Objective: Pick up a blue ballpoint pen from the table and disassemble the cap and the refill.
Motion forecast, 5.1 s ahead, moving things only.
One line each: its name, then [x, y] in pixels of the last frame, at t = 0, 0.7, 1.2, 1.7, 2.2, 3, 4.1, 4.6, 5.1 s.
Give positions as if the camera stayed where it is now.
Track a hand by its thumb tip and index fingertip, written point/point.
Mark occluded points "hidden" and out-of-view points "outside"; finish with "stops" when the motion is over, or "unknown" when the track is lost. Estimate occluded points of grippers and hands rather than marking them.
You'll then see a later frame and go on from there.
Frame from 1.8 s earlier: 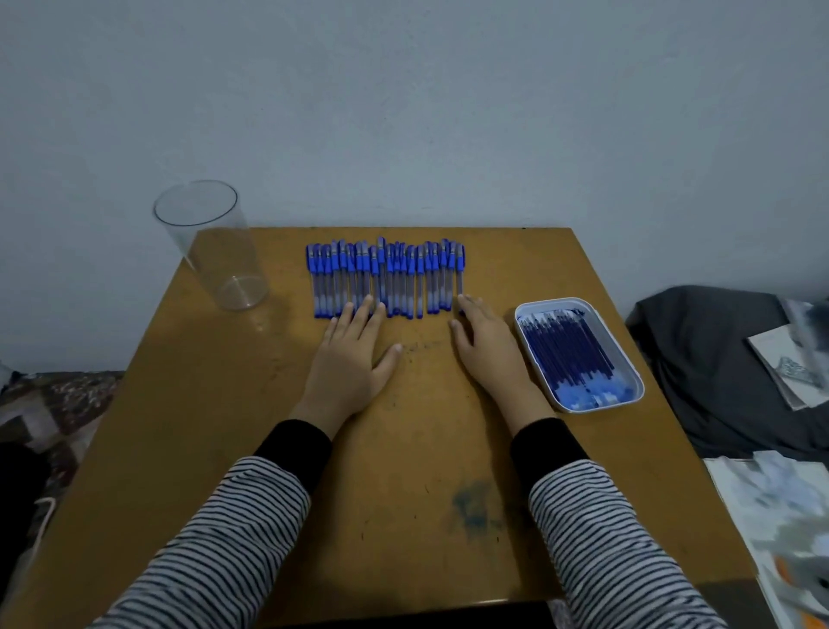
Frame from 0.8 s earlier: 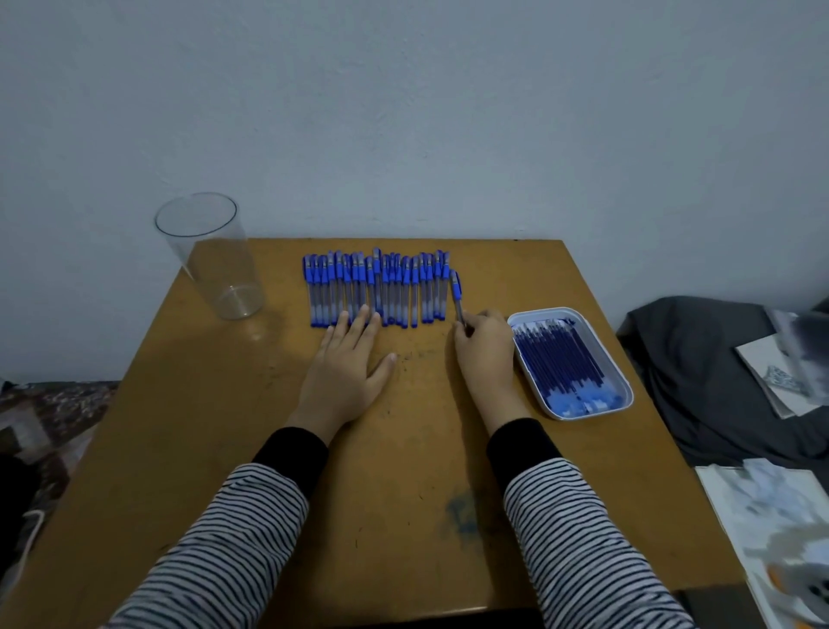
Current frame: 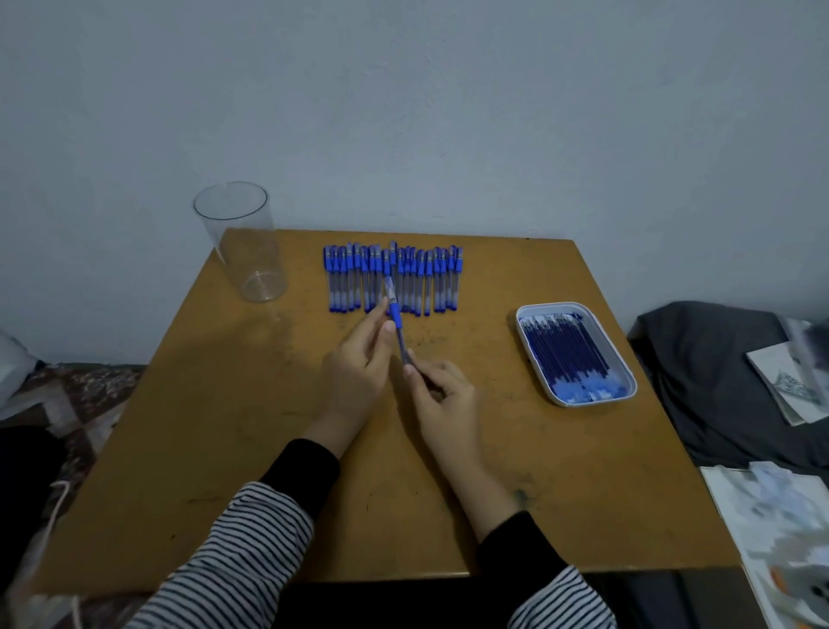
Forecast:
blue ballpoint pen: [400, 335] [388, 378] [396, 392] [397, 394] [382, 388] [376, 383] [391, 396] stops
clear pen cap with blue clip: [390, 291] [415, 353] [429, 374] [430, 375] [437, 356] [423, 369] stops
small metal pen tip: hidden hidden hidden hidden [414, 363] [408, 365] [421, 389] stops
left hand: [389, 322]/[387, 295] [390, 383]/[395, 355] [401, 391]/[407, 386] [403, 391]/[413, 379] [390, 389]/[398, 366] [379, 382]/[385, 365] [388, 392]/[400, 381] stops
right hand: [408, 369]/[408, 349] [421, 372]/[430, 342] [424, 376]/[423, 367] [430, 377]/[426, 369] [448, 360]/[445, 345] [426, 375]/[428, 355] [423, 388]/[420, 384] [420, 391]/[422, 378] [420, 393]/[418, 384]

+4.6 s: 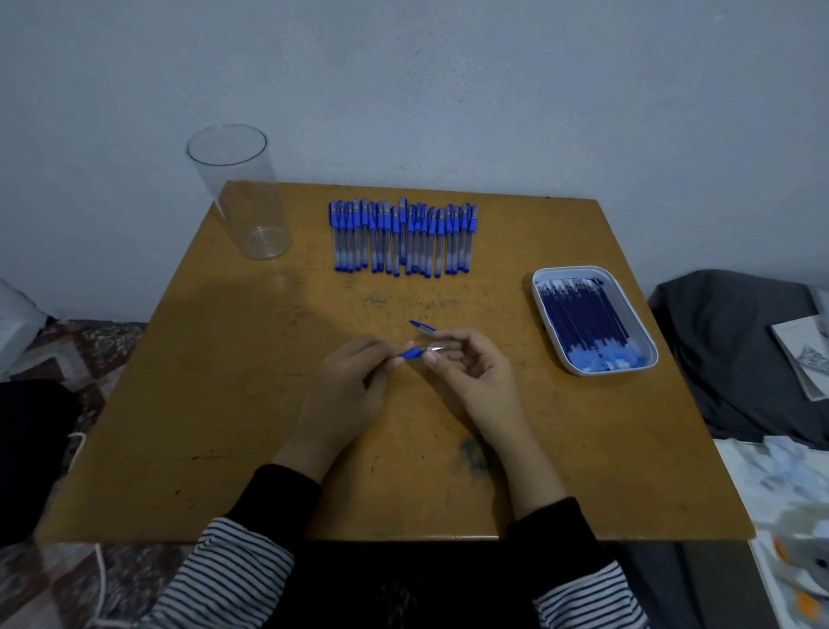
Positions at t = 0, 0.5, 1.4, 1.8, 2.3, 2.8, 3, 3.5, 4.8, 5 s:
blue ballpoint pen: [398, 357] [400, 359] [400, 359] [397, 357] [382, 346] [385, 349] [389, 351] [393, 351] [398, 310] [399, 311]
blue ink refill: hidden hidden hidden [429, 349] [411, 335] [416, 338] [420, 339] [441, 336] [488, 337] [490, 335]
left hand: [395, 355]/[409, 342] [396, 358]/[408, 344] [396, 359]/[410, 343] [394, 356]/[405, 342] [379, 347]/[388, 331] [384, 350]/[393, 335] [386, 351]/[397, 337] [390, 352]/[400, 339] [398, 312]/[406, 295] [399, 315]/[405, 295]
right hand: [429, 355]/[431, 342] [429, 357]/[426, 348] [432, 357]/[430, 343] [442, 353]/[441, 341] [430, 359]/[425, 349] [431, 359]/[428, 340] [429, 355]/[431, 334] [472, 330]/[476, 319] [484, 307]/[478, 287] [485, 305]/[481, 286]

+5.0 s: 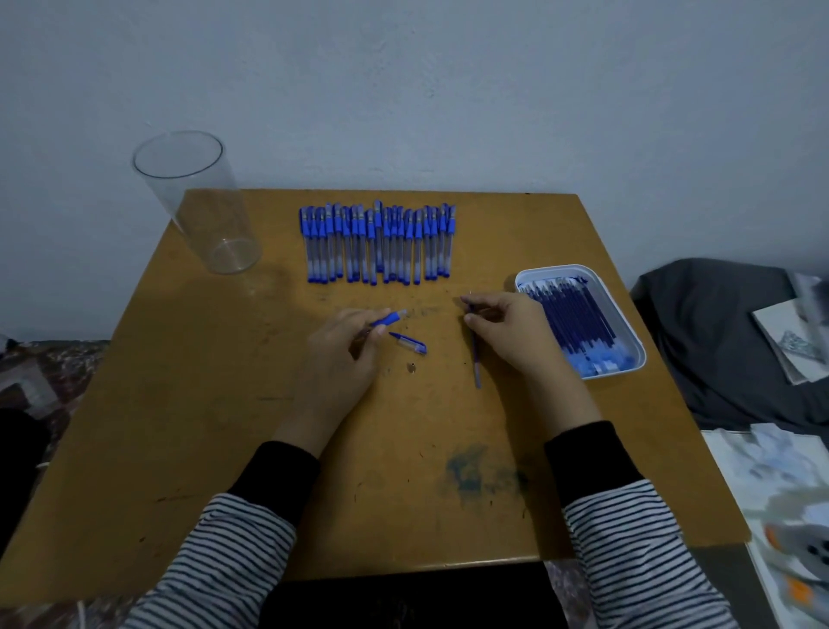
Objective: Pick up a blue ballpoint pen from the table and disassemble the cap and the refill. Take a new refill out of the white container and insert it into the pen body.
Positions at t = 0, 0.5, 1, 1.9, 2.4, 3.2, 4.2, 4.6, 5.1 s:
blue ballpoint pen: [377, 324] [378, 327] [408, 345] [440, 356] stops
blue ink refill: hidden hidden hidden [561, 332] [516, 327] [510, 326] [519, 325] [513, 323] [490, 324]
left hand: [377, 328]/[383, 307] [379, 329]/[385, 310] [412, 342]/[421, 322] [443, 357]/[449, 334] [446, 357]/[450, 334] [446, 359]/[450, 335] [447, 361]/[451, 337] [444, 357]/[446, 333] [441, 356]/[447, 331]
right hand: [468, 312]/[462, 291] [464, 317]/[457, 299] [524, 319]/[515, 301] [572, 332]/[558, 320] [516, 329]/[517, 309] [519, 322]/[523, 307] [526, 326]/[531, 312] [520, 323]/[526, 308] [491, 333]/[496, 309]

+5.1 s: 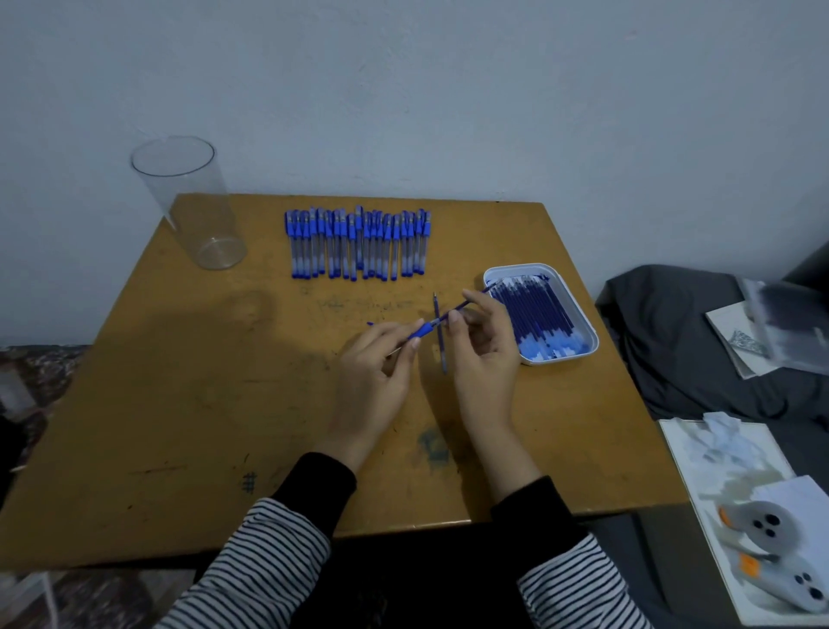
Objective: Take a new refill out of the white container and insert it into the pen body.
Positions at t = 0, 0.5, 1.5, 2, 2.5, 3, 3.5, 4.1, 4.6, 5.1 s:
blue ballpoint pen: [409, 338] [377, 340] [329, 352] [330, 353] [332, 355] [333, 357] [339, 362] [339, 363] [343, 365] [327, 354]
small metal pen tip: hidden [388, 353] [388, 353] [385, 353] [379, 330] [362, 346] [365, 350] [369, 351] [373, 354] [356, 336]
blue ink refill: [456, 309] [406, 324] [359, 335] [361, 337] [363, 339] hidden hidden hidden hidden hidden
left hand: [413, 338]/[419, 317] [377, 341]/[380, 321] [328, 351]/[335, 332] [330, 354]/[336, 333] [330, 355]/[336, 336] [332, 359]/[338, 339] [339, 364]/[346, 344] [340, 363]/[347, 345] [342, 367]/[348, 350] [327, 355]/[333, 336]
right hand: [456, 316]/[461, 295] [421, 321]/[418, 309] [391, 355]/[390, 337] [386, 354]/[384, 339] [388, 335]/[387, 322] [366, 342]/[361, 338] [369, 345]/[364, 333] [366, 351]/[364, 339] [375, 356]/[366, 351] [384, 330]/[379, 312]

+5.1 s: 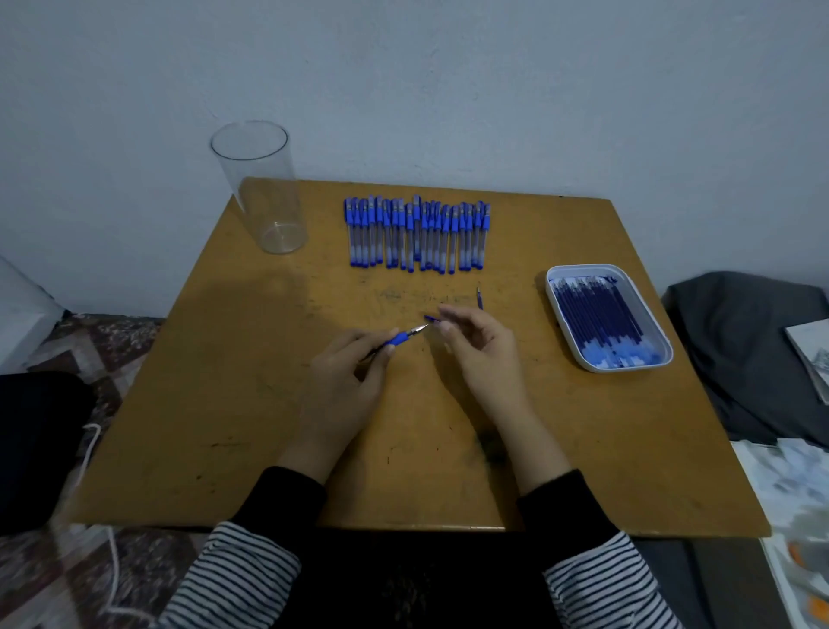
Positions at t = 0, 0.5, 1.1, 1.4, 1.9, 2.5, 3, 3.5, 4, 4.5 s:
blue ballpoint pen: [386, 345] [389, 346] [386, 345] [384, 346] [389, 351] [391, 348] [388, 348] [397, 340] [475, 316] [473, 315]
clear pen cap with blue clip: [434, 319] [444, 320] [438, 324] [439, 324] [431, 329] [427, 329] [420, 334] [429, 321] [478, 272] [472, 278]
left hand: [386, 346]/[393, 327] [388, 349]/[395, 329] [386, 348]/[393, 329] [384, 348]/[392, 326] [388, 351]/[396, 331] [385, 349]/[392, 332] [366, 353]/[386, 333] [383, 343]/[390, 320] [422, 330]/[418, 297] [429, 315]/[420, 282]
right hand: [444, 325]/[439, 306] [450, 332]/[445, 314] [448, 328]/[437, 318] [454, 330]/[444, 317] [446, 330]/[432, 321] [428, 335]/[435, 333] [421, 340]/[430, 337] [425, 333]/[436, 314] [475, 275]/[475, 266] [469, 281]/[468, 270]

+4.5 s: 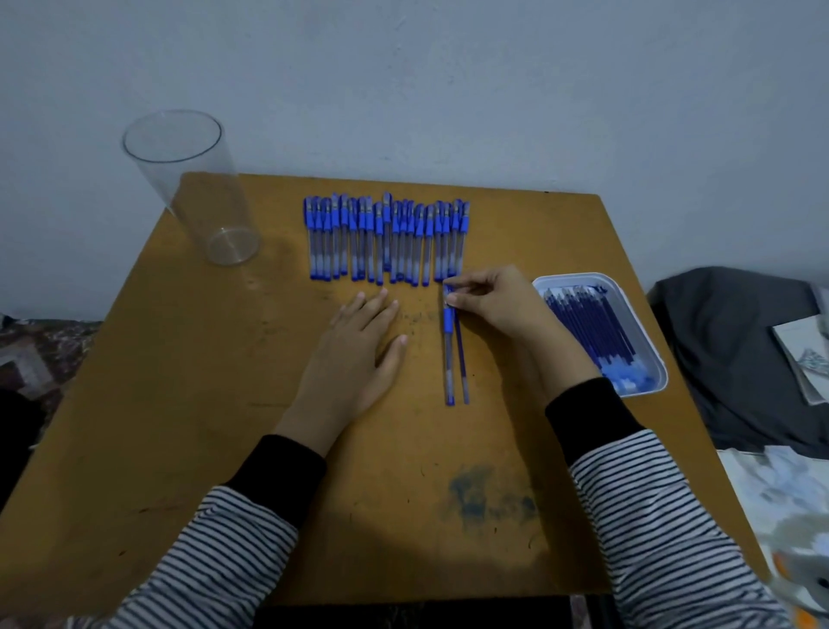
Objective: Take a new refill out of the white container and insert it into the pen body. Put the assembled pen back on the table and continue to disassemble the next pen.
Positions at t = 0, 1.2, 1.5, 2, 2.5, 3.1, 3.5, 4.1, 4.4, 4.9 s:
blue ballpoint pen: [462, 239] [461, 238] [465, 239] [470, 242] [438, 274] [343, 368] [356, 415] stops
left hand: [400, 336]/[391, 298] [400, 275]/[396, 240] [399, 276]/[397, 242] [400, 277]/[396, 242] [400, 281]/[397, 241] [347, 359]/[342, 319] [357, 411]/[371, 379] [366, 406]/[377, 399] [370, 406]/[377, 400] [364, 405]/[379, 394]
right hand: [446, 295]/[444, 282] [460, 250]/[461, 235] [463, 254]/[465, 239] [471, 256]/[474, 243] [445, 304]/[445, 285] [387, 392]/[392, 363] [385, 383]/[396, 342] [390, 389]/[402, 372] [392, 391]/[404, 382] [393, 390]/[401, 380]

